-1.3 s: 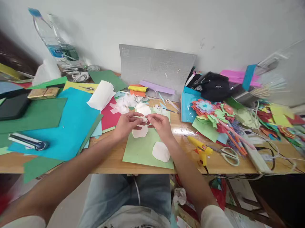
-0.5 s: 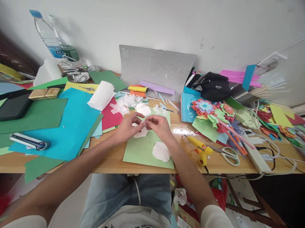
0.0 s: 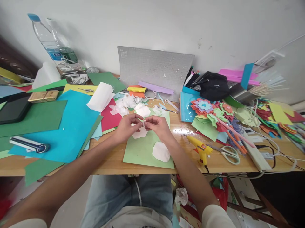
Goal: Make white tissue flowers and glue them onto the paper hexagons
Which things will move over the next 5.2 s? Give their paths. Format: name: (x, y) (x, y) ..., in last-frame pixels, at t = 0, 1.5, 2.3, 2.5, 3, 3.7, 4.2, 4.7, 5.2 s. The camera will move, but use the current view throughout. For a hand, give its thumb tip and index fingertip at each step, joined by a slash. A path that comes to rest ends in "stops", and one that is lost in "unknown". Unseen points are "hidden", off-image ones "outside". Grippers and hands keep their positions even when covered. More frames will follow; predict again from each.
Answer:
thin wooden stick: (142, 120) hidden (165, 110) (165, 110) (167, 109) hidden hidden (142, 119) (142, 118)
small white tissue piece: (143, 122) (145, 121) (159, 111) (159, 111) (159, 111) hidden hidden hidden hidden
small white tissue piece: (114, 110) (114, 110) (114, 110) (116, 112) (118, 109) (145, 120) (144, 122) stops
left hand: (144, 124)/(143, 120) (146, 122)/(144, 125) (112, 109)/(114, 109) (118, 112)/(118, 112) (117, 107)/(118, 111) (146, 124)/(143, 126) (145, 122)/(143, 122) (143, 120)/(142, 119) (143, 119)/(140, 120)
right hand: (143, 123)/(144, 122) (146, 121)/(146, 123) (166, 111)/(164, 110) (167, 110)/(164, 110) (169, 109)/(166, 109) (146, 117)/(144, 116) (145, 119)/(145, 119) (148, 121)/(145, 120) (146, 119)/(144, 118)

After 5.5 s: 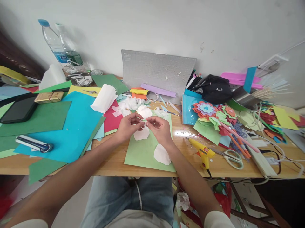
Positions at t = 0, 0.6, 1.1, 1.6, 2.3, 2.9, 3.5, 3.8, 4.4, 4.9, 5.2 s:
thin wooden stick: (143, 120) (145, 120) (143, 120) (153, 118) (164, 115) (171, 112) (174, 109) (168, 111) (156, 115) (143, 120) (144, 120)
small white tissue piece: (144, 121) (144, 122) (145, 121) (146, 122) (159, 113) (162, 113) (162, 113) hidden hidden hidden hidden
small white tissue piece: hidden (118, 113) (118, 113) (118, 113) (118, 113) (118, 113) (118, 106) (145, 119) (146, 122) stops
left hand: (147, 124)/(143, 120) (145, 120)/(145, 120) (147, 123)/(144, 118) (147, 123)/(145, 126) (130, 110)/(131, 108) (114, 113)/(114, 117) (119, 105)/(120, 107) (145, 121)/(143, 124) (148, 123)/(146, 124) (145, 121)/(145, 120) (146, 120)/(145, 121)
right hand: (146, 123)/(146, 121) (150, 122)/(146, 121) (146, 123)/(145, 123) (147, 123)/(147, 125) (160, 114)/(160, 115) (170, 112)/(168, 114) (173, 110)/(170, 112) (151, 118)/(148, 118) (148, 121)/(147, 120) (149, 122)/(147, 122) (149, 123)/(145, 123)

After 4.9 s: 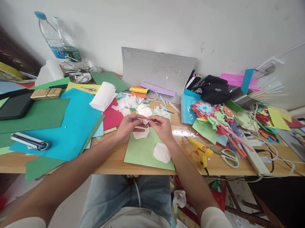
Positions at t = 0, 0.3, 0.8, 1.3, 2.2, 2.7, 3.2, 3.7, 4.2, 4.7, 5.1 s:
thin wooden stick: (143, 118) (144, 119) (143, 119) (149, 122) (145, 119) (147, 120) (149, 120) (150, 121) (155, 118) (159, 116) (162, 114)
small white tissue piece: (145, 121) (145, 121) (145, 123) (145, 122) (142, 119) (146, 121) (146, 121) (147, 121) (147, 121) (145, 121) (156, 112)
left hand: (145, 120)/(145, 119) (146, 119)/(145, 120) (147, 121)/(145, 119) (146, 121)/(144, 123) (143, 115)/(144, 121) (147, 119)/(147, 123) (148, 121)/(147, 124) (149, 121)/(147, 125) (148, 122)/(146, 123) (146, 119)/(144, 122) (139, 113)/(138, 112)
right hand: (149, 121)/(147, 120) (149, 122)/(145, 122) (146, 121)/(146, 123) (147, 122)/(147, 123) (148, 123)/(143, 120) (148, 121)/(145, 120) (148, 120)/(147, 121) (148, 121)/(148, 123) (146, 122)/(147, 124) (145, 122)/(146, 125) (159, 114)/(157, 115)

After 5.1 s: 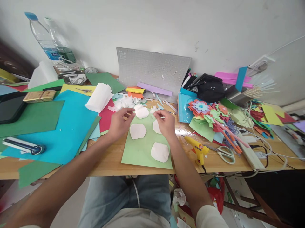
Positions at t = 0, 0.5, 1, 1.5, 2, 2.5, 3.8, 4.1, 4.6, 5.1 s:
thin wooden stick: (158, 114) (167, 110) (166, 109) (158, 112) (150, 116) (140, 120) (139, 119) (140, 120) hidden hidden
small white tissue piece: (112, 108) (114, 106) (116, 105) (143, 122) stops
left hand: (135, 114)/(134, 112) (111, 110)/(112, 114) (121, 104)/(121, 105) (139, 116)/(141, 120) (144, 122)/(141, 123) (143, 122)/(142, 120) (141, 121)/(139, 119) (141, 119)/(139, 118) (142, 120)/(139, 120) (143, 122)/(140, 120)
right hand: (155, 114)/(154, 115) (166, 111)/(163, 113) (165, 109)/(163, 109) (143, 120)/(143, 122) (143, 121)/(143, 122) (145, 122)/(143, 122) (145, 124)/(139, 124) (147, 125)/(138, 125) (143, 122)/(143, 123) (144, 121)/(143, 124)

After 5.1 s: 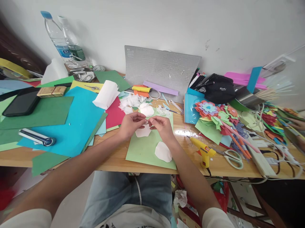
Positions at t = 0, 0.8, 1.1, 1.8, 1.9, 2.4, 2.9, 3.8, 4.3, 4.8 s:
thin wooden stick: hidden (149, 119) (148, 118) (165, 113) (171, 109) (175, 109) (165, 110) hidden hidden hidden
small white tissue piece: (147, 121) (148, 119) (148, 120) (159, 112) (164, 111) (164, 111) hidden hidden hidden hidden
small white tissue piece: (124, 108) (124, 108) (124, 108) (125, 108) (125, 108) (126, 108) (139, 110) (148, 119) stops
left hand: (149, 120)/(146, 119) (149, 119)/(147, 117) (150, 121)/(148, 116) (139, 111)/(139, 109) (131, 107)/(133, 106) (125, 108)/(126, 110) (140, 111)/(138, 113) (149, 118)/(146, 118) stops
right hand: (150, 119)/(148, 122) (148, 121)/(148, 122) (148, 122)/(148, 123) (160, 113)/(159, 114) (169, 109)/(167, 110) (172, 109)/(170, 109) (163, 110)/(161, 108) (148, 121)/(150, 121) (150, 120)/(149, 118) (151, 121)/(150, 120)

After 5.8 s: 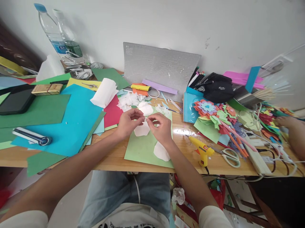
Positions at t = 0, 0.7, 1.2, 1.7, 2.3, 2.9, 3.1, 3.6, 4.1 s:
thin wooden stick: (146, 117) (143, 115) (144, 116) (151, 115) (158, 114) (173, 107) (172, 107) (169, 107) hidden
small white tissue piece: (145, 118) (146, 118) (147, 118) (147, 119) (154, 116) (163, 109) stops
small white tissue piece: hidden hidden (125, 107) (125, 107) (125, 107) (125, 107) (125, 107) (124, 106) (145, 117)
left hand: (146, 119)/(143, 116) (147, 118)/(143, 114) (148, 119)/(146, 113) (148, 118)/(146, 120) (144, 114)/(143, 113) (122, 105)/(124, 107) (121, 103)/(123, 105) (122, 103)/(124, 105) (146, 114)/(144, 116)
right hand: (148, 120)/(147, 121) (151, 119)/(147, 118) (147, 119)/(147, 122) (147, 119)/(147, 121) (155, 113)/(153, 115) (172, 107)/(169, 107) (171, 107)/(168, 107) (169, 108)/(166, 108) (146, 118)/(146, 117)

